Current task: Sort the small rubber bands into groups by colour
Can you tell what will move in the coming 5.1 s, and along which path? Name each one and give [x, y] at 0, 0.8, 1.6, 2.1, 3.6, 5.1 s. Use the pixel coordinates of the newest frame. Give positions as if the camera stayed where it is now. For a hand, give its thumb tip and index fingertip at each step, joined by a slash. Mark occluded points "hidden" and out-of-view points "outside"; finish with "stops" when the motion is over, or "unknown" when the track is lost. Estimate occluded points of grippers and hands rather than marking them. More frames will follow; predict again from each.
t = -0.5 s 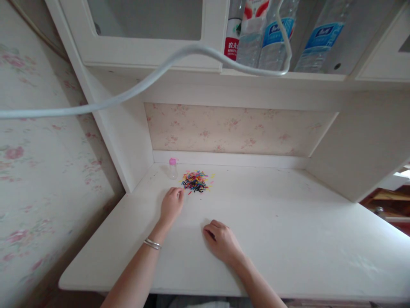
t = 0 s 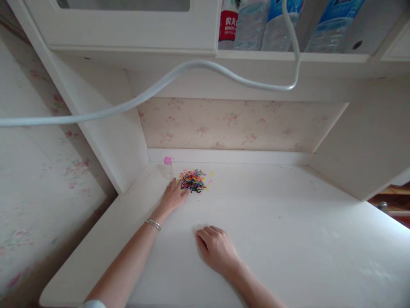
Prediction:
pile of colourful rubber bands: [193, 181] [197, 184] [196, 201] [191, 203] [192, 203] [203, 203]
left hand: [188, 190]/[181, 180] [202, 176]/[199, 173] [192, 198]/[193, 188] [179, 195]/[179, 188] [181, 177]/[185, 175] [204, 190]/[208, 186]
right hand: [200, 236]/[199, 241] [199, 234]/[199, 238] [207, 216]/[203, 218] unknown

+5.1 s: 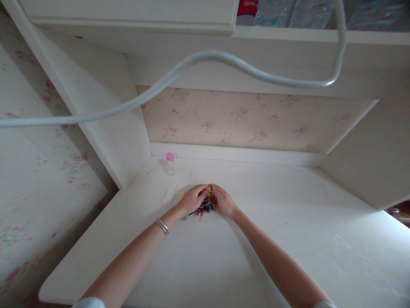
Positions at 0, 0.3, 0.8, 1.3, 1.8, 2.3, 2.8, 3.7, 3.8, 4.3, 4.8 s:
pile of colourful rubber bands: [206, 204] [197, 203] [197, 206] [208, 202] [210, 202] [209, 202] [211, 200] [206, 204] stops
left hand: [207, 190]/[211, 186] [194, 179]/[199, 177] [177, 193]/[177, 186] [191, 192]/[191, 186] [209, 202]/[211, 197] [199, 196]/[205, 190] [202, 193]/[209, 189] [205, 204]/[208, 194] [202, 199]/[206, 192] [195, 203]/[199, 201] [194, 218]/[187, 214]
right hand: [214, 187]/[207, 186] [203, 197]/[201, 187] [199, 191]/[197, 189] [222, 188]/[221, 187] [216, 202]/[211, 192] [223, 199]/[218, 192] [230, 198]/[224, 194] [213, 199]/[207, 191] [214, 197]/[209, 189] [228, 202]/[223, 199] [225, 222]/[225, 221]

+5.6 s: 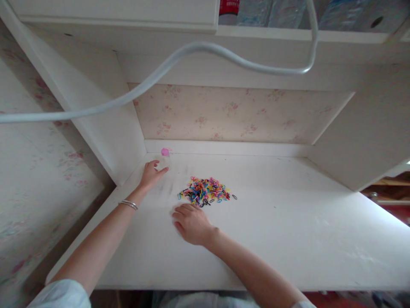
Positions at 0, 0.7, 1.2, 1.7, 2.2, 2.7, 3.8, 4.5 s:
small clear bottle with pink cap: [165, 159] [166, 158] [174, 171] stops
blue rubber band: hidden hidden hidden hidden hidden hidden [230, 201] [211, 217]
left hand: [168, 168]/[160, 162] [174, 163]/[167, 159] [178, 178]/[173, 172] [180, 181]/[173, 172] [176, 194]/[177, 190] [189, 202]/[191, 202] [190, 206]/[193, 205] [188, 197]/[188, 195]
right hand: [177, 222]/[175, 218] [198, 225]/[195, 223] [206, 223]/[202, 222] [195, 215]/[191, 210] [236, 218]/[229, 218] [233, 218]/[227, 218] [232, 202]/[229, 200] [215, 224]/[212, 224]

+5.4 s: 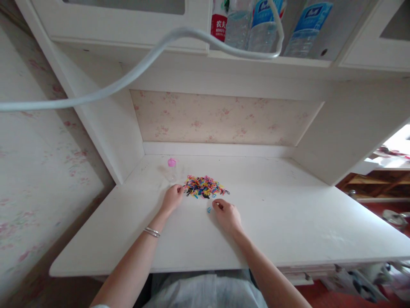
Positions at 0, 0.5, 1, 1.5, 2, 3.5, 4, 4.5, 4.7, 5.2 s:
red rubber band: hidden [186, 189] [183, 205] [183, 208] [178, 211] stops
pink rubber band: hidden hidden hidden hidden [207, 201] [195, 209] stops
black rubber band: hidden hidden hidden hidden [227, 192] [227, 192] [227, 192] [228, 191] [236, 193] [249, 210]
left hand: [183, 188]/[184, 190] [184, 190]/[184, 194] [182, 204]/[179, 209] [179, 207]/[178, 210] [177, 203]/[176, 208] [171, 193]/[173, 193] [171, 194]/[174, 193] [172, 195]/[175, 195] [173, 196]/[175, 197] [180, 206]/[182, 203]
right hand: [216, 203]/[213, 204] [209, 200]/[207, 200] [206, 199]/[204, 199] [209, 197]/[206, 198] [209, 201]/[206, 202] [225, 202]/[223, 205] [223, 206]/[223, 209] [232, 192]/[230, 195] [240, 195]/[238, 198] [242, 210]/[242, 207]

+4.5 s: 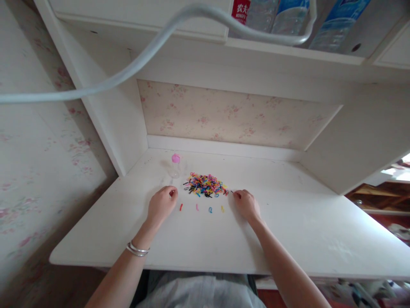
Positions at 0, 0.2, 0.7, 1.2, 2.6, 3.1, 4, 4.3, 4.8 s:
yellow rubber band: [222, 209] [222, 209] [222, 209] [225, 209] [235, 210] stops
black rubber band: [232, 192] [240, 194] [252, 214] [249, 210] stops
left hand: [175, 192]/[177, 192] [176, 192]/[178, 193] [182, 203]/[184, 200] [180, 205]/[184, 204] [200, 212]/[201, 211] [167, 192]/[169, 192] [182, 213]/[186, 208] [200, 223]/[205, 212] [196, 222]/[199, 212]
right hand: [236, 193]/[234, 196] [245, 197]/[242, 200] [246, 212]/[245, 210] [229, 210]/[226, 214] [214, 212]/[213, 216] [253, 219]/[251, 226] [233, 232]/[229, 234] [229, 213]/[226, 211] [219, 196]/[220, 199]

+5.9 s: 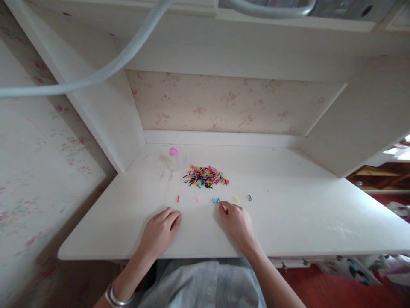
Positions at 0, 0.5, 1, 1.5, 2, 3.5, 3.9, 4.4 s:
blue rubber band: [199, 187] [199, 187] [199, 187] [198, 187] [214, 197] [215, 201] hidden hidden
pink rubber band: hidden hidden hidden hidden hidden [211, 191] [200, 196] [198, 199]
left hand: [179, 218]/[182, 219] [179, 217]/[182, 218] [201, 190]/[199, 191] [198, 188]/[197, 190] [214, 198]/[212, 201] [173, 214]/[176, 217] stops
right hand: [223, 206]/[219, 206] [223, 206]/[221, 207] [224, 206]/[221, 209] [225, 207]/[221, 209] [225, 206]/[221, 209] [213, 191]/[212, 192] [203, 194]/[204, 199] [200, 200]/[202, 207]

